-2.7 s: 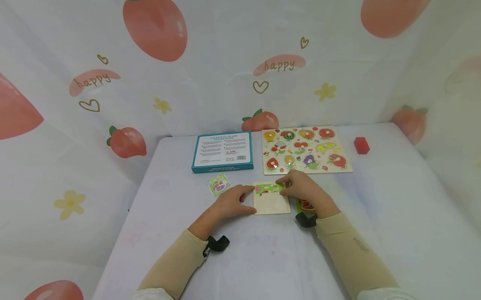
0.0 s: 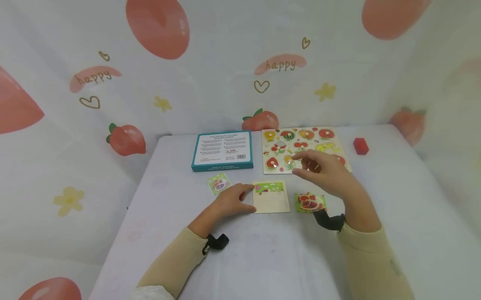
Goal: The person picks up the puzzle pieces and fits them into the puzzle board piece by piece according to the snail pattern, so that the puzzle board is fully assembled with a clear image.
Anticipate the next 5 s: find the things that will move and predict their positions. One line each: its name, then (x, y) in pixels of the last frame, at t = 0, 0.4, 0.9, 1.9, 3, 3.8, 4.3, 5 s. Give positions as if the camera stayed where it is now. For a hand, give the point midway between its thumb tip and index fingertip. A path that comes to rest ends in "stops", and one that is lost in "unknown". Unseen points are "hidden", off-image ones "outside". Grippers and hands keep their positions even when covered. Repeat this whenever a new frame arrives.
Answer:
green and red side puzzle piece: (302, 198) (302, 198) (302, 198) (301, 198) (301, 198) (303, 186) (297, 177) (275, 171)
right hand: (292, 168) (302, 181) (306, 198) (300, 201) (299, 201) (303, 189) (300, 179) (276, 173)

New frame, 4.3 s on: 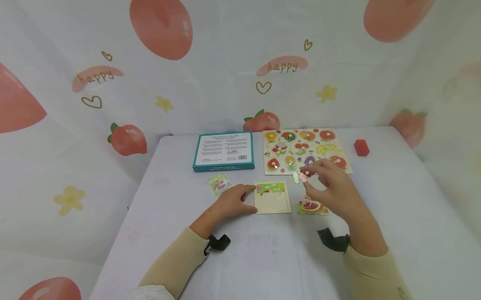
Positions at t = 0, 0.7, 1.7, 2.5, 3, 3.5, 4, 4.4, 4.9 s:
green and red side puzzle piece: (299, 178) (277, 172) (263, 190) (262, 195) stops
right hand: (301, 180) (278, 173) (262, 193) (262, 201) (261, 204) (258, 207) (263, 194) (275, 185) (294, 180)

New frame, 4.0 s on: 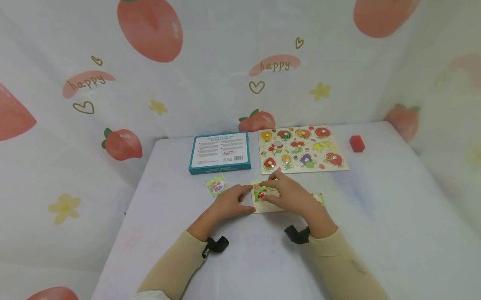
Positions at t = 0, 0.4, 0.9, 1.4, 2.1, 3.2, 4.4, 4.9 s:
red snail-shell center puzzle piece: (308, 197) (308, 197) (308, 197) (308, 197) (308, 197) (308, 196) (310, 181) (307, 170)
right hand: (259, 194) (270, 185) (290, 179) (314, 176) (322, 181) (305, 199) (308, 180) (307, 163)

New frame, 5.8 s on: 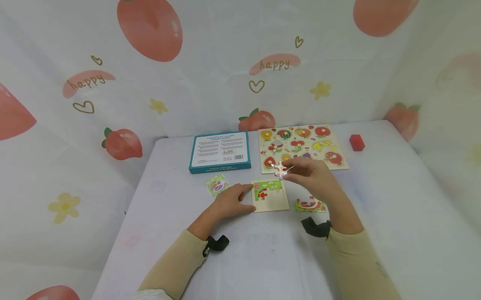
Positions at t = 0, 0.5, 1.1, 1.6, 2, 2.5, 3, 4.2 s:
red snail-shell center puzzle piece: (280, 170) (271, 183) (269, 193) stops
right hand: (281, 171) (272, 184) (269, 194) (267, 196) (266, 198) stops

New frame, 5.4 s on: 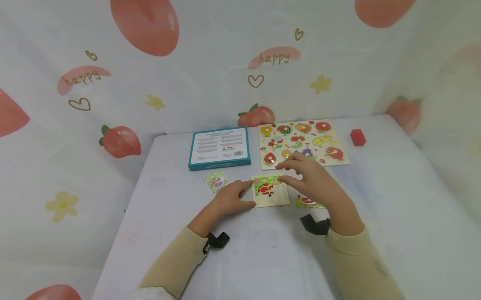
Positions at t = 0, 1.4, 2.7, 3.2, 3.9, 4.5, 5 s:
light green side puzzle piece with red tab: (319, 194) (319, 194) (319, 193) (319, 194) (322, 182) (323, 187) (324, 187)
green corner puzzle piece with red and white patch: (322, 203) (322, 203) (322, 203) (321, 203) (325, 192) (324, 196) (326, 197)
right hand: (276, 176) (342, 171) (322, 194) (321, 197) (326, 184) (324, 193) (325, 194)

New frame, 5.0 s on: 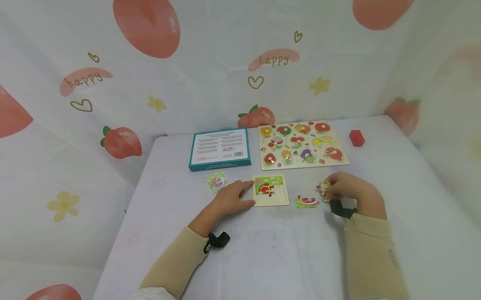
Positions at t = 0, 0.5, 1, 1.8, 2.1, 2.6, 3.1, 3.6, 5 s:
light green side puzzle piece with red tab: (323, 187) (324, 183) (326, 167) (303, 163) (289, 167) (279, 183) (277, 187) stops
right hand: (324, 194) (324, 184) (324, 167) (303, 164) (290, 169) (277, 182) (276, 188) (275, 193) (282, 177)

